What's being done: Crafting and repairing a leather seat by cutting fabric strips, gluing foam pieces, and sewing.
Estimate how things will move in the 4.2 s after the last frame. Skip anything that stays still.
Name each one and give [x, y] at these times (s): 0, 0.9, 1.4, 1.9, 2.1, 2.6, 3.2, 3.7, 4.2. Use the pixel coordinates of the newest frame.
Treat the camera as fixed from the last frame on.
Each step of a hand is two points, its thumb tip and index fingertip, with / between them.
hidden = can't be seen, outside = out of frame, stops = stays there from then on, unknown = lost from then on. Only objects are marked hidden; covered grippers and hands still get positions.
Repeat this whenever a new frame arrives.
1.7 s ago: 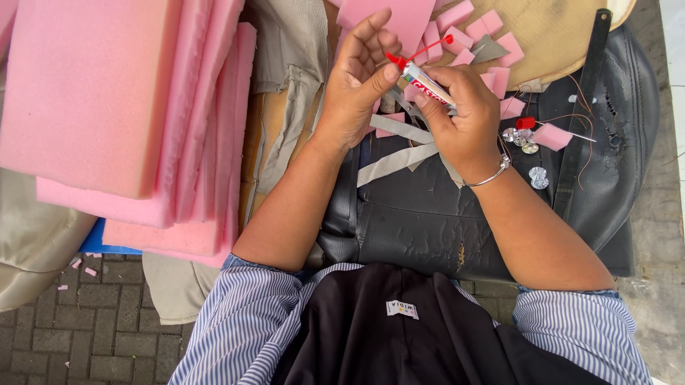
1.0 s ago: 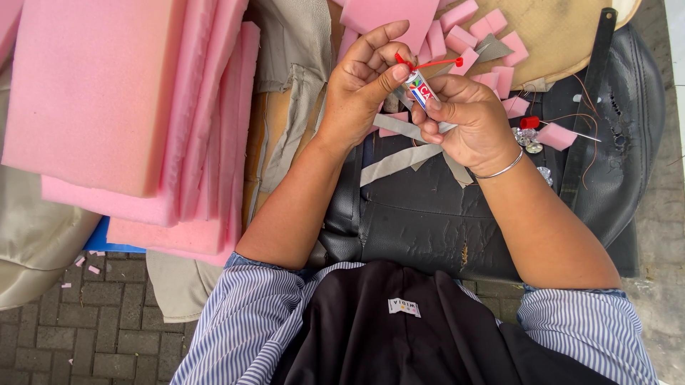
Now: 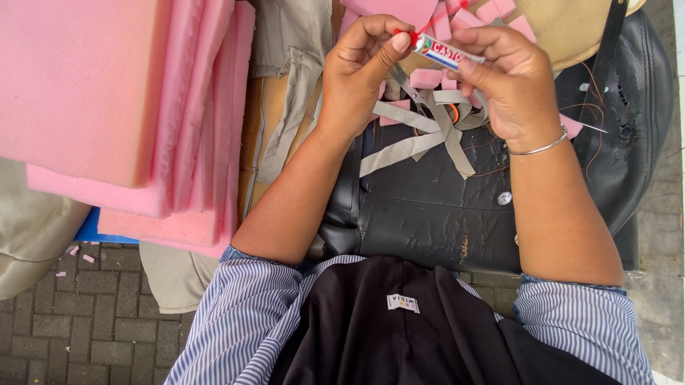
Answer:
white glue tube with red nozzle: [444, 52] [464, 50] [461, 52] [493, 68] [505, 74] [530, 87] [501, 125] stops
light gray fabric strip: [400, 151] [400, 151] [400, 151] [420, 147] [422, 131] [405, 78] [403, 77] [401, 74] [397, 66]
small pink foam piece: [510, 68] [510, 68] [510, 68] [510, 68] [510, 68] [510, 68] [510, 68] [494, 48] [395, 110]
left hand: [404, 41]/[407, 31] [409, 58]/[418, 53] [428, 66]/[430, 52] [393, 156]/[402, 141] [414, 130]/[420, 131] [403, 81]/[406, 65] [401, 91]/[404, 61] [397, 84]/[403, 62] [393, 67]/[401, 58]
right hand: [455, 63]/[457, 36] [485, 37]/[462, 38] [481, 35]/[452, 50] [531, 32]/[505, 27] [563, 22]/[532, 15] [511, 73]/[513, 88] [521, 76]/[507, 49] [488, 61]/[483, 51] [398, 117]/[395, 96]

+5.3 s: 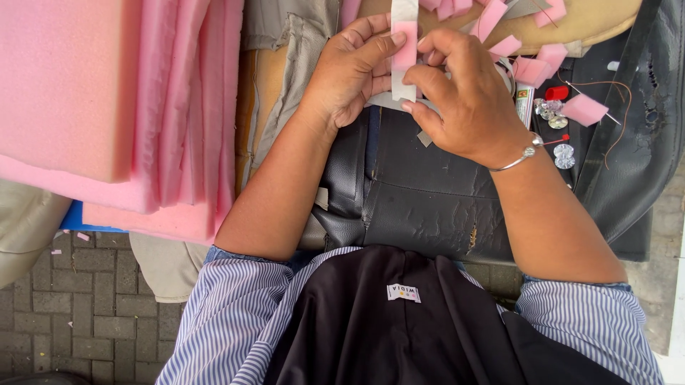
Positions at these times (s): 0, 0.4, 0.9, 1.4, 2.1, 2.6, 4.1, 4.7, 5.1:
light gray fabric strip: [405, 15] [413, 22] [430, 22] [450, 34] [458, 36] [433, 24] [403, 19] outside outside
light gray fabric strip: [387, 101] [387, 101] [387, 101] [387, 101] [387, 101] [387, 101] [387, 101] [411, 160] [398, 160]
darker gray fabric strip: [470, 126] [470, 126] [470, 126] [470, 126] [470, 126] [470, 126] [470, 126] [447, 138] [433, 146]
small pink foam piece: [404, 46] [411, 54] [422, 55] [425, 69] [424, 69] [420, 53] [400, 42] [363, 28] [375, 13]
scissors with orange and black handles: [443, 85] [443, 85] [443, 85] [443, 85] [443, 85] [443, 85] [443, 85] [443, 85] [425, 87]
left hand: [400, 35]/[406, 22] [414, 52]/[415, 29] [423, 77]/[429, 34] [422, 85]/[434, 53] [421, 83]/[429, 50] [420, 66]/[423, 31] [419, 71]/[403, 25] [389, 13]/[379, 6] outside
right hand: [404, 99]/[412, 77] [415, 69]/[431, 69] [425, 69]/[441, 49] [448, 48]/[457, 25] [446, 52]/[450, 52] [503, 23]/[495, 30] [501, 70]/[497, 66] [432, 125]/[436, 123] [431, 109]/[443, 89]

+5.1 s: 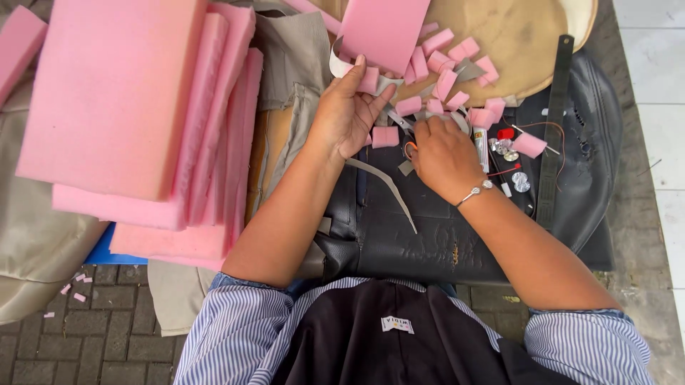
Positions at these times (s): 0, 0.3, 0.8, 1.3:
light gray fabric strip: [342, 67] [349, 70] [359, 65] [359, 59]
scissors with orange and black handles: [405, 125] [395, 147] [420, 92] [418, 87]
left hand: [363, 58]/[367, 63] [366, 72]/[367, 64] [364, 66]/[365, 57] [364, 63]/[363, 50]
right hand: [414, 149]/[422, 134] [419, 162]/[412, 142] [439, 121]/[425, 98] [428, 122]/[425, 101]

